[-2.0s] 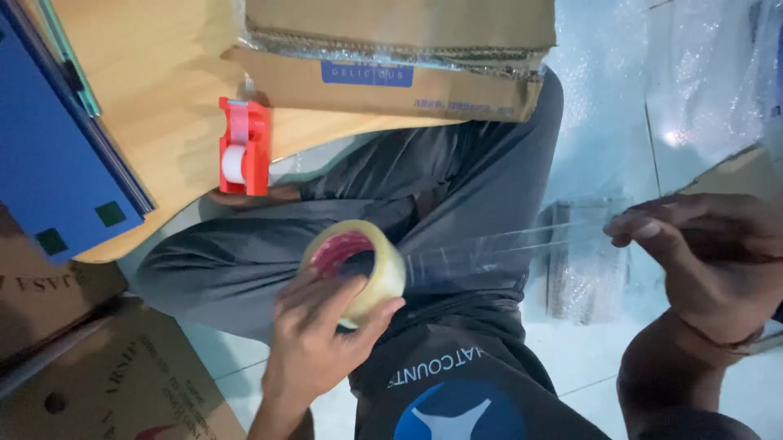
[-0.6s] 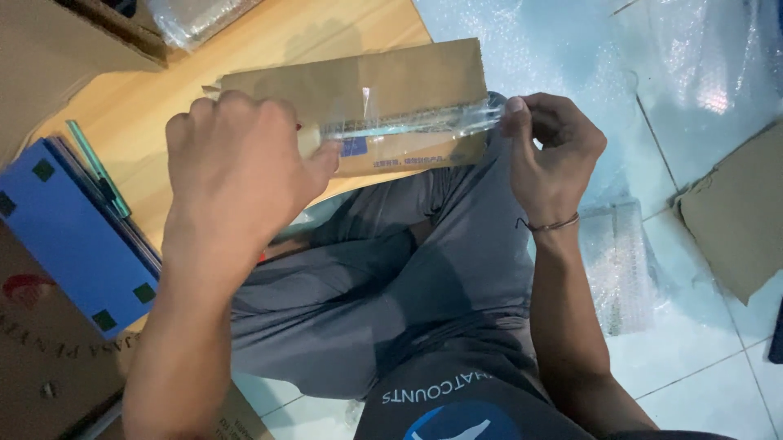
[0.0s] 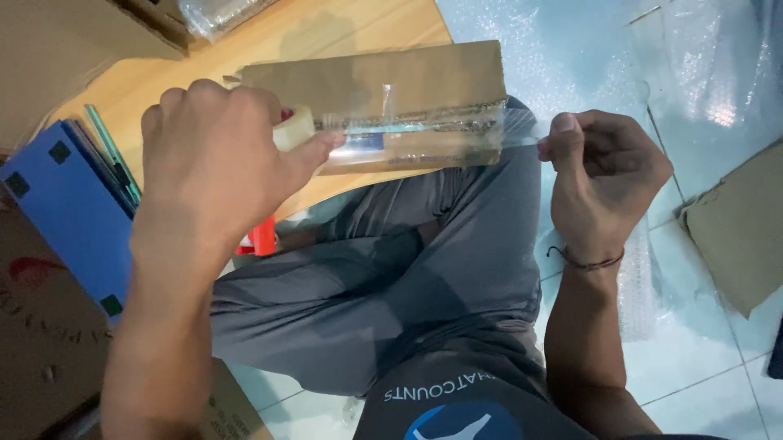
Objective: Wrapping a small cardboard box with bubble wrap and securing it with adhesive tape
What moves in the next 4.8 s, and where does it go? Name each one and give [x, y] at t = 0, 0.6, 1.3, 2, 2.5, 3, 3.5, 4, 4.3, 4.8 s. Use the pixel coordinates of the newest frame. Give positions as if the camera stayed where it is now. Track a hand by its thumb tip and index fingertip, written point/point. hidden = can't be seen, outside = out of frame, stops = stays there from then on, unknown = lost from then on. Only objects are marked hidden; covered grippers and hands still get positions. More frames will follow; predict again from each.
clear packing tape roll: [272, 132] [296, 143] [306, 136] [301, 130] hidden hidden hidden [304, 149] [285, 159] [240, 150]
left hand: [328, 135]/[271, 112] [328, 148]/[288, 110] [338, 146]/[292, 132] [337, 144]/[291, 132] [341, 141]/[301, 131] [371, 133]/[313, 136] [365, 135]/[314, 148] [363, 141]/[314, 160] [352, 154]/[297, 162] [321, 138]/[253, 192]
right hand: [559, 121]/[567, 118] [553, 111]/[558, 114] [524, 112]/[528, 117] [549, 100]/[552, 101] [543, 123]/[547, 123] [535, 123]/[541, 124] [544, 129]/[555, 131] [548, 136]/[560, 136] [559, 151]/[571, 151] [485, 198]/[559, 159]

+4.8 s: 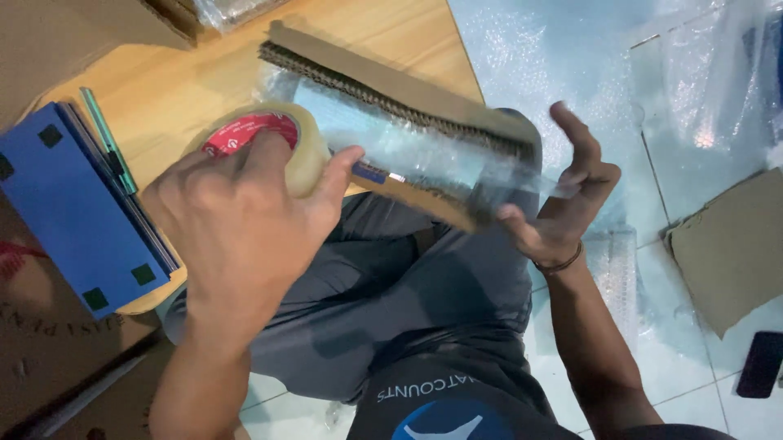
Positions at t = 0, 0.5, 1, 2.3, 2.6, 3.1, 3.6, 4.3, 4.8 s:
clear packing tape roll: [263, 149] [239, 148] [225, 147] [149, 140] [113, 144] [128, 148] [135, 157] stops
small flat cardboard box: [394, 127] [386, 138] [371, 120] [359, 102] [357, 91] [358, 87] [360, 82] [380, 92] [381, 100]
left hand: [342, 142]/[274, 190] [324, 137]/[242, 177] [305, 136]/[231, 146] [144, 143]/[127, 149] [60, 125]/[79, 145] [84, 142]/[114, 133] [59, 121]/[31, 91] [363, 109]/[359, 83] [362, 94]/[369, 82]
right hand: [498, 210]/[571, 176] [422, 229]/[471, 155] [433, 212]/[442, 190] [434, 183]/[473, 98] [438, 177]/[442, 123] [444, 172]/[428, 97] [390, 164]/[408, 87] [399, 165]/[410, 93] [400, 167]/[411, 98]

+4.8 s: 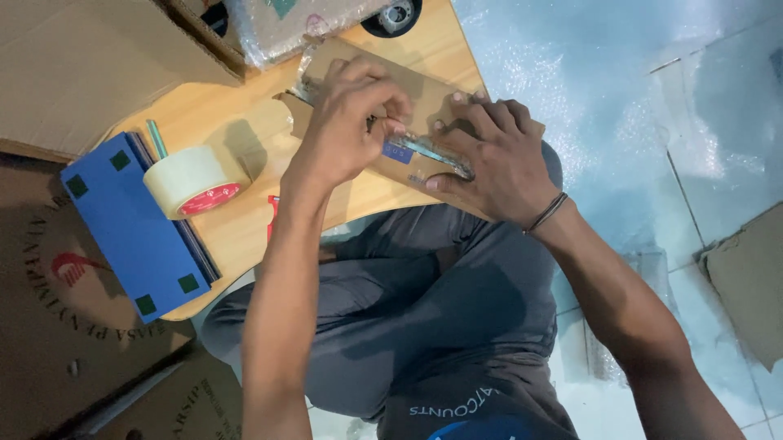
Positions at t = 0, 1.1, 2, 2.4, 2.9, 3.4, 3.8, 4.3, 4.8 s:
clear packing tape roll: [194, 182] [194, 182] [194, 182] [194, 182] [194, 182] [194, 182] [194, 182] [185, 172] [151, 166]
left hand: [394, 125]/[402, 115] [400, 111]/[406, 115] [431, 141]/[423, 143] [433, 140]/[426, 146] [428, 136]/[435, 136] [432, 152]/[427, 141] [360, 151]/[339, 108] [218, 196]/[185, 139] [160, 186]/[143, 126]
right hand: [427, 191]/[438, 128] [425, 191]/[440, 131] [420, 190]/[436, 142] [425, 175]/[439, 140] [421, 180]/[438, 130] [424, 181]/[439, 121] [430, 176]/[440, 116] stops

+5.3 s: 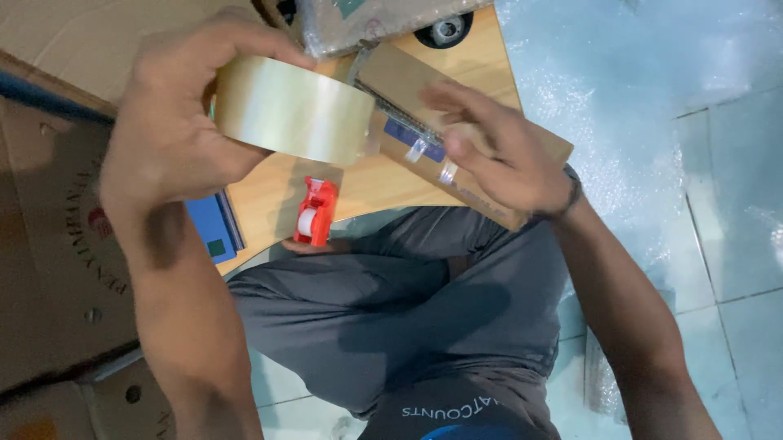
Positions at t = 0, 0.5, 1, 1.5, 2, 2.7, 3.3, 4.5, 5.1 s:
clear packing tape roll: [294, 110] [427, 106] [459, 147] [469, 159] hidden hidden [389, 124] hidden [227, 125]
left hand: [296, 141]/[303, 61] [402, 134]/[437, 68] [458, 194]/[478, 128] [486, 182]/[487, 139] [486, 181]/[483, 151] [476, 182]/[478, 141] [420, 131]/[389, 98] [302, 84]/[229, 65] [208, 90]/[204, 117]
right hand: [450, 143]/[435, 88] [514, 196]/[512, 156] [556, 219]/[563, 204] [550, 210]/[572, 202] [542, 211]/[564, 203] [467, 208]/[508, 155] [472, 210]/[514, 158] [490, 202]/[517, 140] [486, 200]/[514, 137]

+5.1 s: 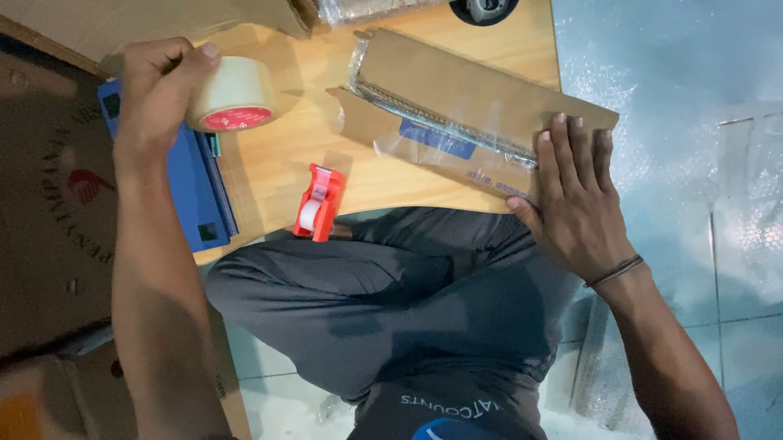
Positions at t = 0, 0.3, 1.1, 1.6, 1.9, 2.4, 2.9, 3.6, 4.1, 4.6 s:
left hand: [210, 52]/[205, 84] [213, 74]/[187, 49] [381, 143]/[370, 157] [380, 123]/[371, 133] [375, 93]/[368, 102] [370, 97]/[364, 107] [379, 92]/[356, 91] [415, 115]/[414, 113] [403, 104]/[409, 107] [444, 152]/[464, 112]
right hand: [508, 199]/[547, 133] [506, 202]/[544, 132] [506, 199]/[545, 134] [508, 198]/[547, 131] [508, 196]/[552, 131] [508, 197]/[553, 132] [508, 199]/[553, 133] [505, 201]/[553, 133] [434, 165]/[465, 97] [451, 151]/[480, 92]

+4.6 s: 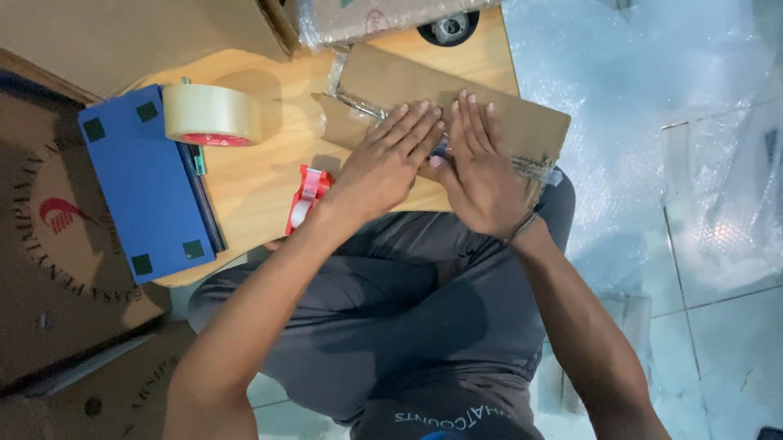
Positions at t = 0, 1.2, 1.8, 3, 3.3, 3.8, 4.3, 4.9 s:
red tape dispenser: [308, 200] [308, 200] [308, 200] [308, 200] [308, 200] [308, 200] [322, 223] [414, 265]
left hand: [424, 160]/[440, 122] [467, 168]/[462, 109] [483, 124]/[486, 80] [465, 115]/[477, 92] [400, 156]/[399, 123] [343, 230]/[286, 195] [333, 232]/[297, 209] [412, 269]/[412, 241]
right hand: [431, 158]/[454, 103] [565, 172]/[578, 164] [480, 139]/[499, 99] [556, 166]/[559, 158] [599, 166]/[602, 158] [594, 186]/[592, 194] [508, 253]/[503, 271] [433, 253]/[431, 248]

